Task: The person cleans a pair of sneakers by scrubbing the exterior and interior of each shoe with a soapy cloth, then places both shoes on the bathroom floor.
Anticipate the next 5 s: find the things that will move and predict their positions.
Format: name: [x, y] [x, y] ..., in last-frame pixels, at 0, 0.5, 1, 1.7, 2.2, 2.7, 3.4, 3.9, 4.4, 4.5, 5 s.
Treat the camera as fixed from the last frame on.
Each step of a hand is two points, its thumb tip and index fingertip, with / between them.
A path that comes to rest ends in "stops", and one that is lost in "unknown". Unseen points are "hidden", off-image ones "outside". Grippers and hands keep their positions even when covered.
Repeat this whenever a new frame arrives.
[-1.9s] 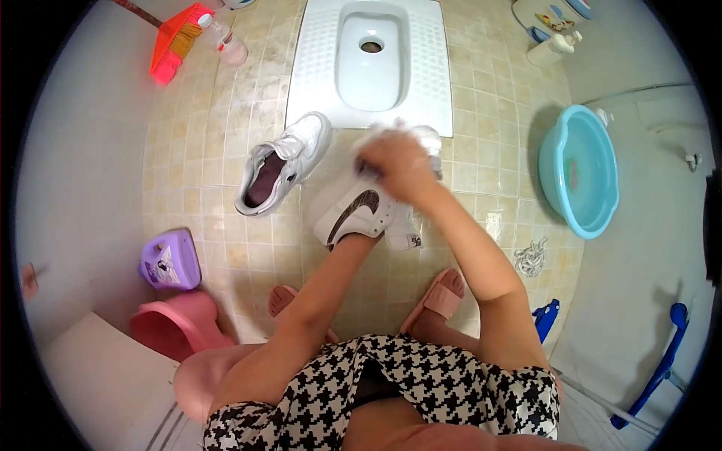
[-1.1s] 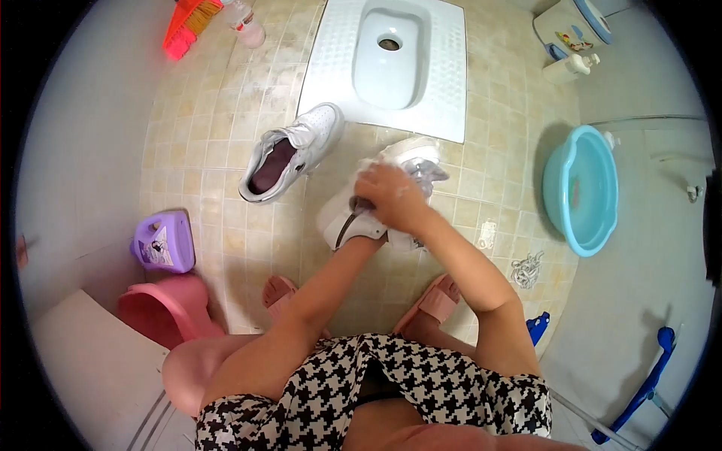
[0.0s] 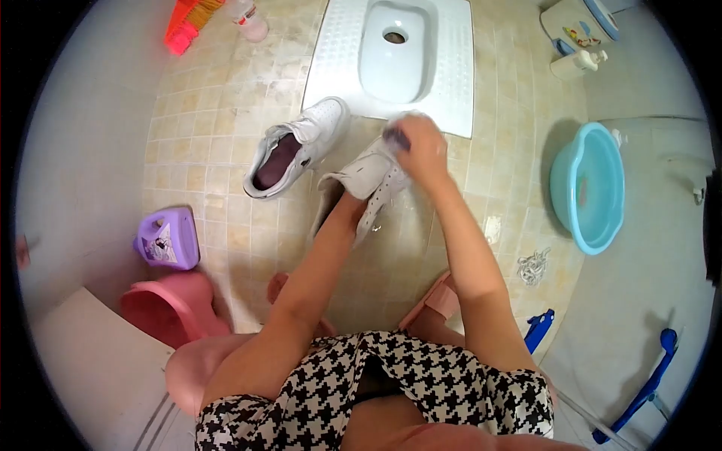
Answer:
white sneaker with dark swoosh: [367, 180] [378, 175] [374, 169] [390, 160] [395, 100] [312, 66] [313, 83] [517, 137] [439, 143] [443, 145] [415, 141]
soapy grey cloth: [400, 133] [355, 178] [406, 134] [420, 98] [393, 105] [407, 137] [435, 98] [592, 170] [450, 115] [439, 106] [447, 119]
left hand: [368, 156]/[384, 147] [360, 163]/[374, 152] [400, 169]/[402, 150] [376, 138]/[388, 129] [345, 99]/[372, 78] [263, 87]/[297, 49] [302, 85]/[292, 59] [497, 117]/[526, 114] [436, 124]/[449, 122] [438, 123]/[452, 120] [409, 109]/[431, 104]
right hand: [403, 142]/[401, 130] [348, 193]/[344, 176] [393, 145]/[395, 137] [406, 110]/[408, 94] [386, 120]/[391, 79] [399, 150]/[428, 124] [459, 110]/[428, 80] [577, 164]/[573, 140] [432, 94]/[441, 99] [427, 89]/[440, 96] [415, 130]/[430, 121]

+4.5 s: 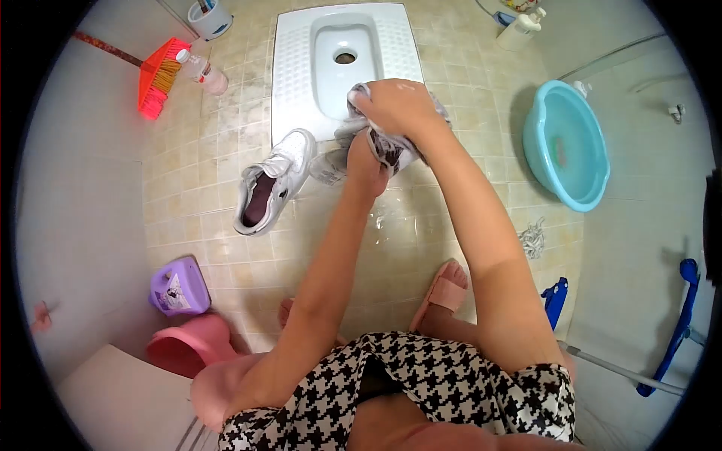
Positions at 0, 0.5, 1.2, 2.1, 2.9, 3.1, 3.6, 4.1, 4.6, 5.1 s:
white sneaker with dark swoosh: [389, 147] [364, 150] [346, 145] [346, 142] [315, 124] [312, 134] [303, 137] [313, 137] [323, 139] [353, 129]
soapy grey cloth: [378, 113] [377, 123] [355, 113] [346, 117] [361, 126] [298, 91] [300, 94] [311, 94] [331, 98] [342, 81]
left hand: [379, 127]/[392, 121] [351, 123]/[369, 113] [324, 125]/[340, 111] [323, 124]/[333, 111] [276, 138]/[291, 122] [283, 124]/[303, 115] [276, 127]/[294, 116] [279, 129]/[303, 116] [292, 126]/[312, 115] [322, 114]/[339, 109]
right hand: [361, 101]/[378, 103] [353, 141]/[362, 129] [341, 149]/[337, 139] [313, 97]/[319, 87] [354, 138]/[361, 115] [312, 108]/[316, 89] [311, 107]/[321, 101] [318, 97]/[321, 91] [313, 88]/[314, 83] [333, 75]/[343, 67]

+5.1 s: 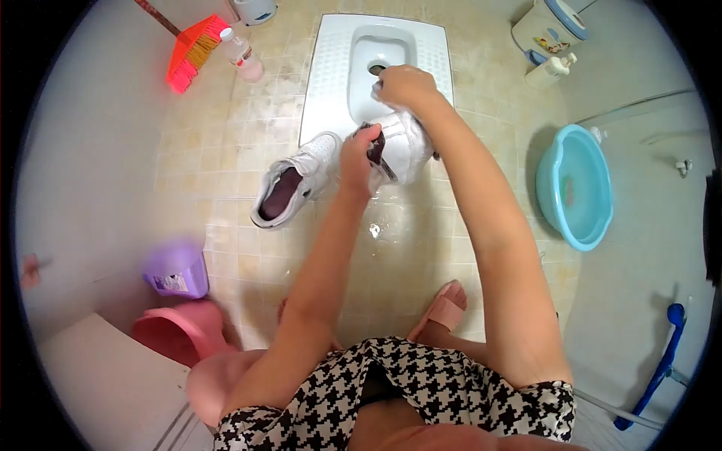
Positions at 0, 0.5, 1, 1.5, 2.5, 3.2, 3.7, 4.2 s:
white sneaker with dark swoosh: [397, 144] [390, 149] [405, 147] [383, 149] [397, 124] [385, 131] [371, 114] [372, 120]
soapy grey cloth: [389, 96] [402, 117] [416, 98] [394, 107] [420, 162] [409, 106] [404, 112] [412, 126]
left hand: [372, 125]/[386, 122] [391, 122]/[399, 118] [400, 121]/[406, 116] [382, 113]/[389, 107] [375, 99]/[384, 103] [367, 102]/[375, 101] [345, 101]/[354, 99] [333, 109]/[349, 106]
right hand: [382, 88]/[391, 82] [399, 123]/[407, 105] [408, 84]/[415, 80] [395, 87]/[399, 84] [414, 156]/[417, 155] [401, 123]/[412, 122] [385, 126]/[397, 117] [401, 141]/[407, 139]

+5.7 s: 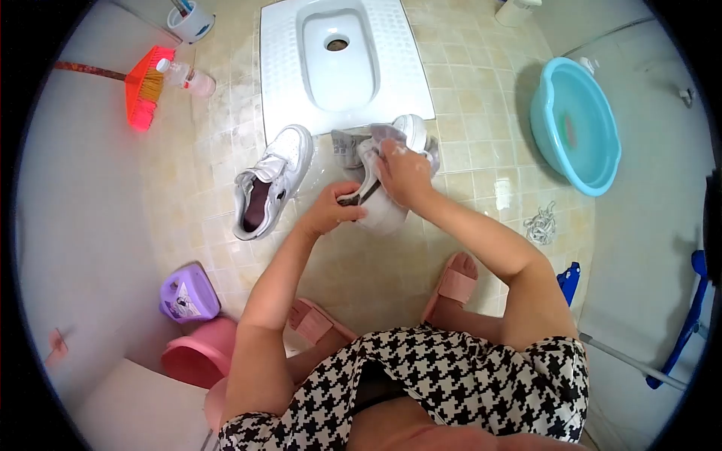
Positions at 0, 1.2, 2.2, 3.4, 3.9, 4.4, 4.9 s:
white sneaker with dark swoosh: [386, 180] [376, 180] [361, 180] [370, 174] [370, 167] [365, 160] [363, 160]
soapy grey cloth: [395, 144] [430, 152] [370, 153] [398, 137] [395, 131] [403, 128] [411, 125]
left hand: [363, 212]/[367, 195] [375, 176]/[379, 169] [340, 159]/[370, 148] [375, 166]/[377, 163] [433, 177]/[417, 149] [418, 168]/[409, 144] [420, 168]/[407, 140]
right hand: [381, 150]/[387, 144] [428, 150]/[435, 142] [361, 137]/[373, 139] [396, 136]/[405, 132] [396, 140]/[402, 136] [407, 144]/[419, 131] [413, 141]/[421, 129]

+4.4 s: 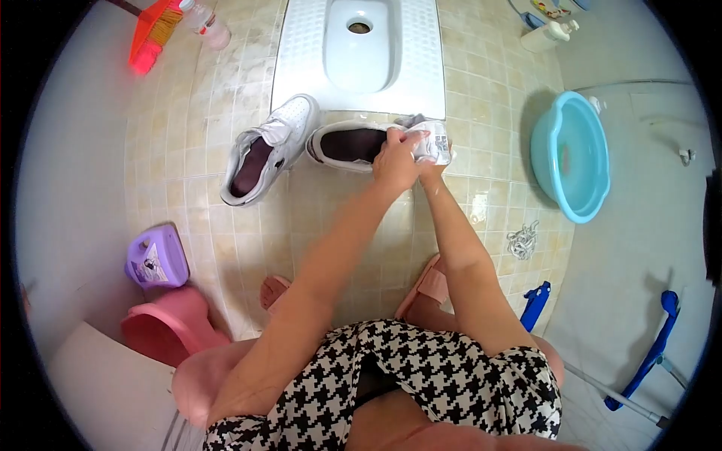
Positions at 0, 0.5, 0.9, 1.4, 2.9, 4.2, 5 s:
white sneaker with dark swoosh: [376, 144] [374, 143] [380, 143] [378, 149] [392, 146] [397, 137] [418, 148]
soapy grey cloth: [415, 122] [422, 121] [434, 127] [430, 126] [397, 140] [395, 185] [450, 158]
left hand: [427, 163]/[423, 138] [428, 163]/[422, 133] [429, 162]/[425, 134] [368, 175]/[371, 158] [380, 130]/[382, 129] [373, 144]/[382, 141] [416, 202]/[422, 189]
right hand: [417, 138]/[430, 129] [421, 136]/[431, 127] [427, 143]/[433, 135] [423, 137]/[434, 131] [400, 141]/[407, 124] [396, 186]/[404, 173] [448, 138]/[440, 134]

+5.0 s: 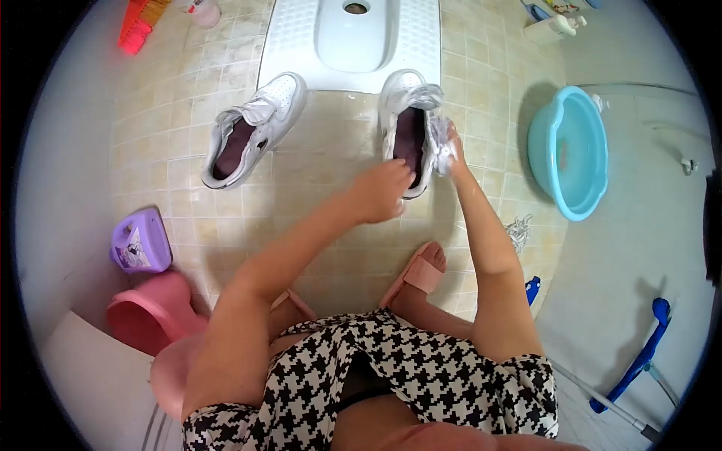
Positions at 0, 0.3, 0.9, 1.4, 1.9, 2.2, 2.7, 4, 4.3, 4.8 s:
white sneaker with dark swoosh: [408, 132] [400, 126] [412, 126] [392, 104] [360, 88] [350, 105] [383, 91] [369, 84] [367, 79] [372, 72]
soapy grey cloth: [443, 144] [433, 188] [463, 80] [422, 53] [362, 122] [367, 54] [472, 66] [398, 80] [397, 73] [405, 60]
left hand: [404, 188]/[412, 176] [413, 189]/[414, 184] [446, 108]/[451, 111] [388, 74]/[400, 80] [308, 64]/[322, 65] [306, 70]/[318, 69] [352, 79]/[358, 75] [349, 63]/[352, 61] [340, 55]/[340, 54] [342, 46]/[350, 45]
right hand: [442, 124]/[433, 119] [446, 161]/[431, 148] [460, 70]/[473, 63] [430, 48]/[438, 40] [354, 144]/[360, 124] [370, 45]/[383, 34] [476, 30]/[463, 25] [384, 32]/[394, 25] [397, 58]/[409, 43] [408, 46]/[410, 33]

